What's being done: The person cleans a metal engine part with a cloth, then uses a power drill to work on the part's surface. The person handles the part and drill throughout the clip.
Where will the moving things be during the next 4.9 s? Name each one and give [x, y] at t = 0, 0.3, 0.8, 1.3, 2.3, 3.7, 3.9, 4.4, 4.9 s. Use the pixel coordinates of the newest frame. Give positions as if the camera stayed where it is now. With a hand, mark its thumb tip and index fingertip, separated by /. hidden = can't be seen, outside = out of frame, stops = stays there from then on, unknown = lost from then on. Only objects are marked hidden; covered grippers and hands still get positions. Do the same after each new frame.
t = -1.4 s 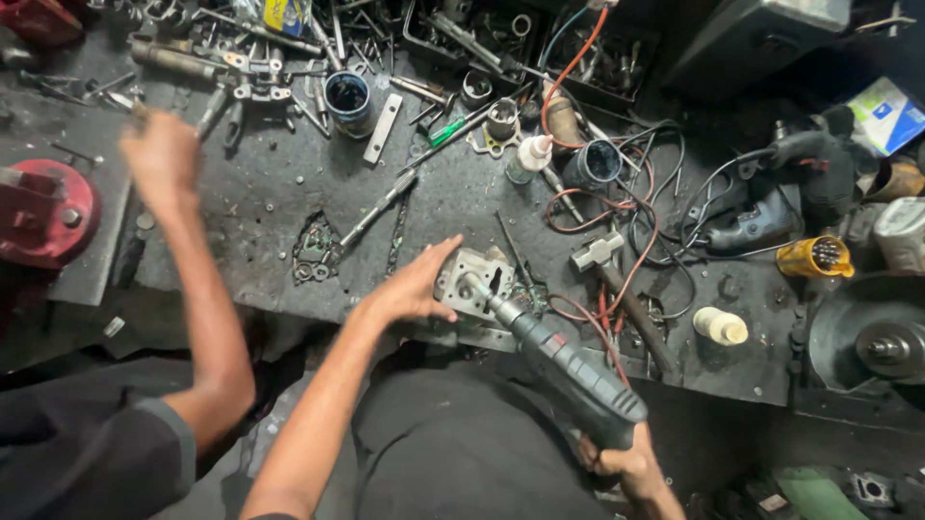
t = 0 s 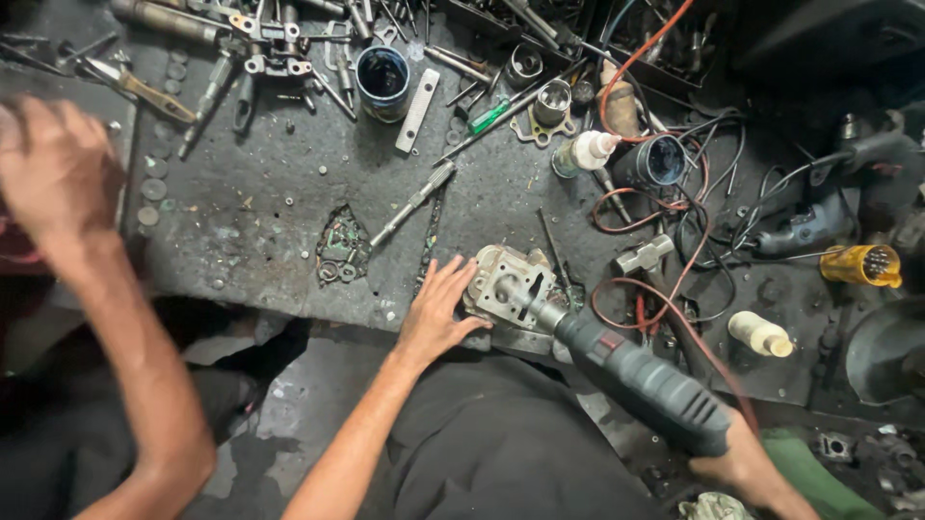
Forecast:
grey corded power drill: [630, 373] [623, 378] [623, 349] [610, 365] [550, 389] [612, 416] [609, 417] [600, 391] [582, 374]
silver metal engine cylinder head: [509, 287] [506, 285] [512, 287] [510, 285] [500, 272] [486, 271] [482, 264] [426, 250] [451, 245]
left hand: [490, 326]/[474, 261] [486, 322]/[475, 260] [485, 326]/[476, 264] [480, 320]/[471, 260] [482, 314]/[462, 245] [469, 219]/[441, 173] [502, 317]/[446, 256] [398, 286]/[365, 221] [447, 226]/[424, 207]
right hand: [688, 460]/[666, 401] [682, 464]/[657, 384] [694, 401]/[652, 330] [686, 422]/[638, 337] [608, 485]/[582, 380] [627, 509]/[632, 450] [623, 514]/[612, 466] [628, 478]/[615, 432] [621, 459]/[609, 392]

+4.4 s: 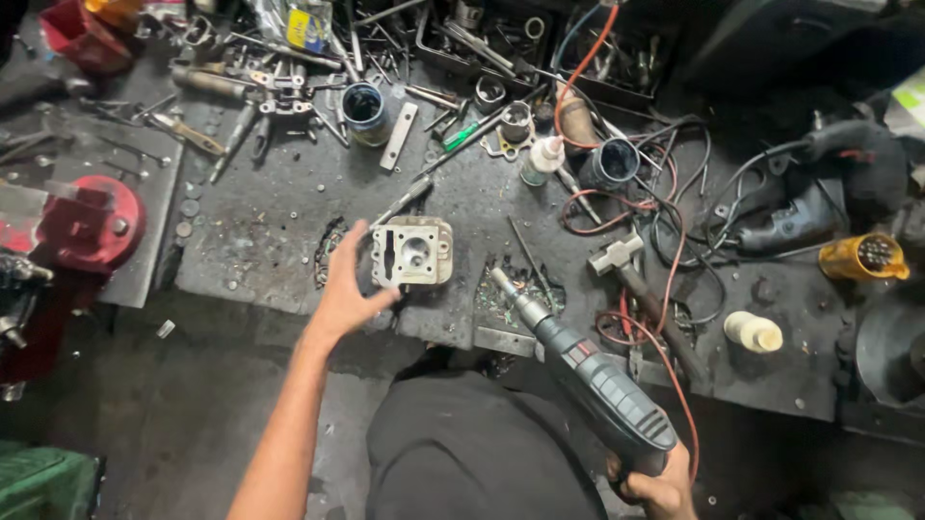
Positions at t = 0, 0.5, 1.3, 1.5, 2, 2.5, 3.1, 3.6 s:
grey corded power drill: [598, 387] [569, 364] [527, 356] [532, 356] [536, 350] [539, 351] [540, 356] [542, 337]
silver metal engine cylinder head: [412, 253] [428, 243] [438, 243] [436, 247] [439, 248] [439, 245] [436, 251] [440, 237]
left hand: [391, 286]/[362, 232] [423, 227]/[407, 216] [451, 206]/[438, 195] [456, 209]/[441, 198] [457, 211]/[447, 199] [460, 211]/[448, 198] [459, 212]/[450, 201] [453, 201]/[443, 189]
right hand: [635, 480]/[620, 432] [615, 449]/[602, 382] [555, 430]/[556, 354] [560, 432]/[560, 358] [570, 435]/[563, 361] [566, 430]/[567, 357] [565, 425]/[571, 361] [575, 417]/[564, 377]

